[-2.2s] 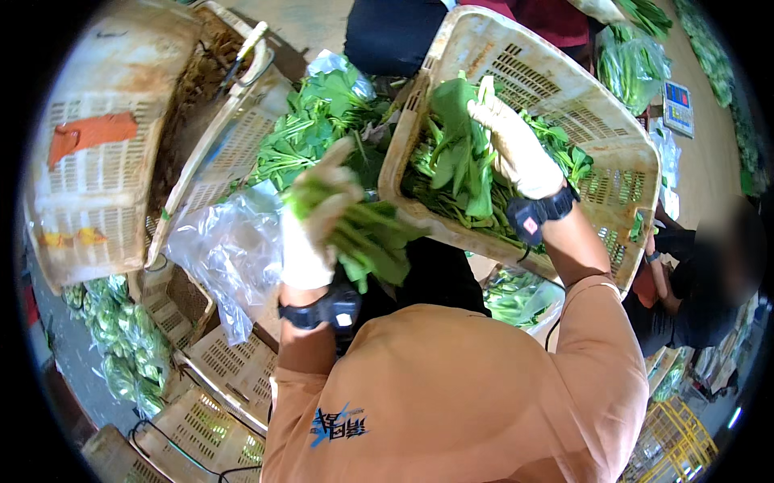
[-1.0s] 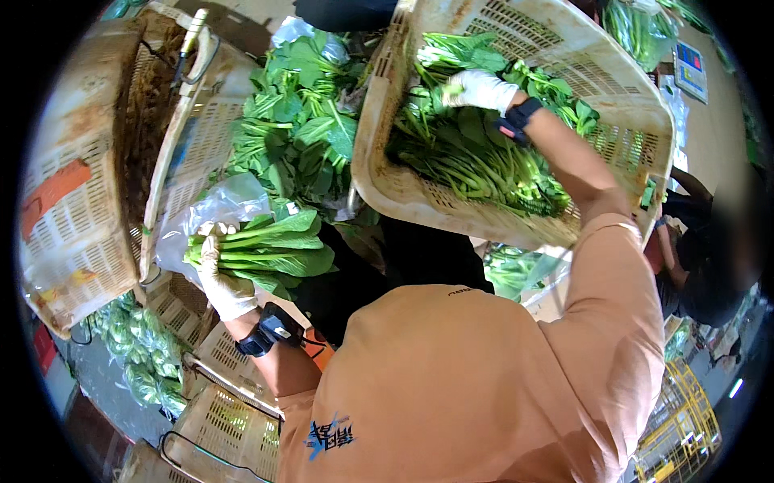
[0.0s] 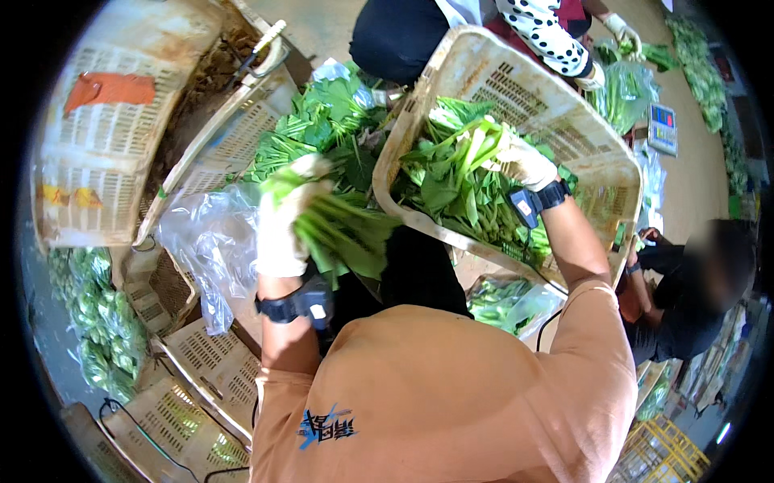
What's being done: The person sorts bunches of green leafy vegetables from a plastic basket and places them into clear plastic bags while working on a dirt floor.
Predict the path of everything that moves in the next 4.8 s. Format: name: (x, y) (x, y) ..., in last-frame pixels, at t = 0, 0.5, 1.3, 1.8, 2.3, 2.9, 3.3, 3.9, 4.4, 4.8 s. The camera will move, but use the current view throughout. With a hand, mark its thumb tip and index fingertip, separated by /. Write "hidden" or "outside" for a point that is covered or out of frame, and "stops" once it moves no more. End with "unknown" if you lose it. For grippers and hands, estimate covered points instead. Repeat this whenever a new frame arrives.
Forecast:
bunch of leafy greens: (333, 223) (297, 231) (259, 250) (275, 240) (314, 258) (503, 300) (580, 356) (508, 326) (504, 312) (504, 312)
left hand: (311, 186)/(312, 158) (300, 173)/(307, 159) (307, 214)/(302, 186) (306, 210)/(301, 189) (328, 196)/(320, 150) (479, 259)/(467, 162) (570, 342)/(579, 291) (474, 313)/(473, 305) (486, 315)/(491, 305) (460, 282)/(468, 276)
right hand: (489, 160)/(465, 132) (387, 134)/(376, 128) (323, 190)/(311, 176) (328, 218)/(322, 188) (333, 179)/(323, 137) (433, 318)/(531, 217) (536, 348)/(573, 338) (497, 303)/(494, 300) (499, 293)/(498, 280) (521, 223)/(508, 207)

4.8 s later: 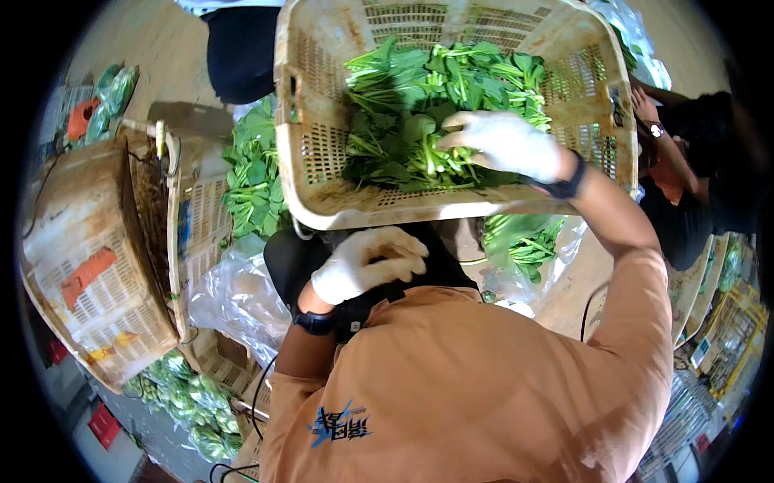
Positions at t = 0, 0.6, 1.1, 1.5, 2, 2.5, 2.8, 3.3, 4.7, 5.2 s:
bunch of leafy greens: hidden (294, 153) (206, 263) (201, 266) (190, 252) (215, 288) (225, 287) (240, 267) (293, 272) (257, 278)
left hand: (408, 267)/(419, 253) (286, 144)/(254, 115) (187, 247)/(182, 233) (185, 238)/(182, 231) (166, 248)/(169, 232) (182, 280)/(180, 285) (195, 279)/(190, 276) (185, 276)/(183, 253) (234, 261)/(243, 237) (211, 284)/(206, 269)
right hand: (474, 152)/(445, 145) (286, 140)/(275, 124) (351, 111)/(320, 106) (394, 98)/(390, 91) (402, 102)/(402, 93) (436, 143)/(444, 133) (434, 162)/(448, 153) (432, 122)/(444, 113) (316, 144)/(318, 127) (452, 103)/(447, 97)

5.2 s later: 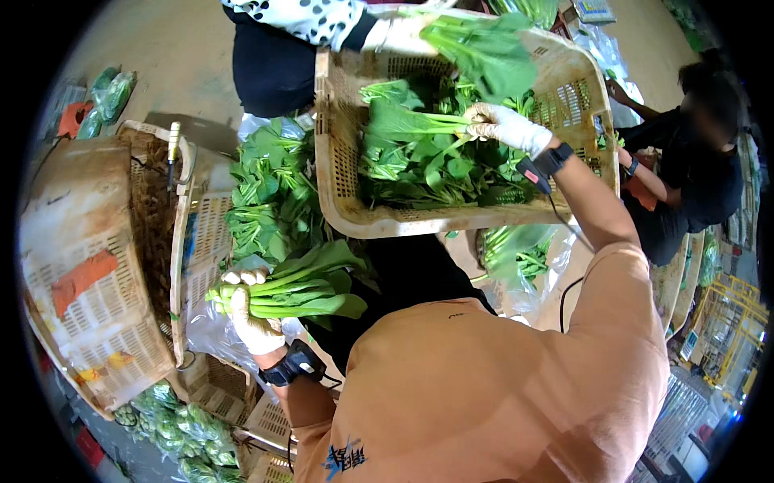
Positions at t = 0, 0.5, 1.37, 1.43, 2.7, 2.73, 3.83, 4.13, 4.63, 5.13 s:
bunch of leafy greens: (293, 287) (311, 312) (313, 358) (315, 357) (332, 294) (331, 294) (320, 290) (329, 329) (309, 372) (303, 352)
left hand: (242, 293)/(233, 278) (298, 328)/(281, 299) (288, 394)/(266, 351) (283, 391)/(263, 352) (275, 291)/(264, 259) (274, 290)/(263, 259) (272, 298)/(276, 256) (318, 353)/(325, 303) (297, 400)/(289, 375) (308, 384)/(291, 351)
right hand: (471, 130)/(466, 125) (295, 305)/(239, 268) (274, 287)/(238, 246) (289, 222)/(247, 187) (458, 134)/(455, 126) (456, 133)/(453, 125) (416, 115)/(403, 114) (313, 274)/(291, 255) (234, 266)/(211, 249) (262, 354)/(246, 327)

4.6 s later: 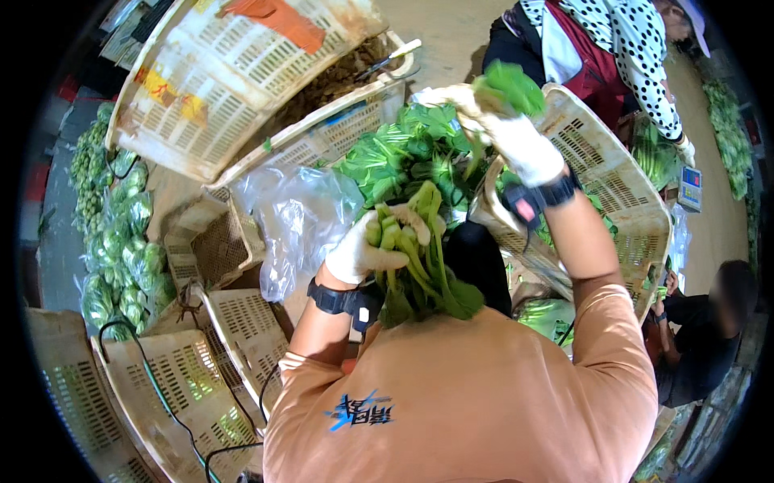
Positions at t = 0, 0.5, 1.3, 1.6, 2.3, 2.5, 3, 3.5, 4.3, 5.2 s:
bunch of leafy greens: (414, 260) (425, 240) (526, 236) (568, 263) (531, 334) (519, 339) (561, 332) hidden hidden hidden
bunch of leafy greens: hidden hidden hidden hidden hidden hidden hidden (522, 234) (531, 165) (458, 158)
clear plastic bag of greens: (544, 320) (544, 320) (544, 320) (544, 320) (556, 335) (560, 343) (553, 322) stops
left hand: (405, 263)/(426, 234) (433, 255)/(443, 221) (550, 233)/(552, 190) (600, 305)/(620, 265) (515, 325)/(509, 323) (518, 331)/(513, 332) (564, 295)/(569, 292) (519, 206)/(520, 196) (518, 138)/(517, 124) (452, 136)/(452, 126)
right hand: (466, 135)/(448, 115) (437, 196)/(434, 172) (537, 250)/(576, 193) (558, 298)/(613, 266) (559, 340)/(555, 343) (559, 338)/(562, 347) (587, 348)/(582, 343) (540, 253)/(523, 245) (554, 113)/(537, 99) (472, 95)/(467, 82)

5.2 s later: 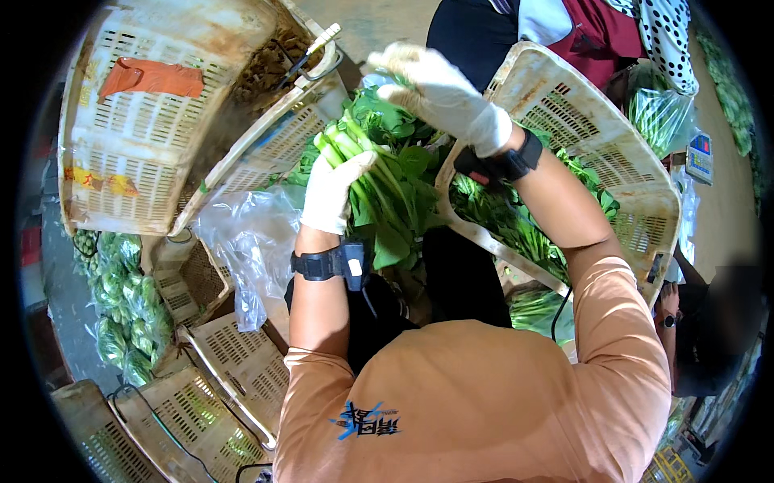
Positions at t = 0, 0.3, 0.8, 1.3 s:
bunch of leafy greens: (381, 181) (368, 177) (331, 145) (345, 170)
left hand: (367, 155)/(370, 138) (370, 152)/(367, 146) (354, 137)/(336, 98) (331, 137)/(326, 128)
right hand: (382, 94)/(378, 75) (388, 145)/(392, 134) (428, 109)/(420, 93) (491, 168)/(488, 156)

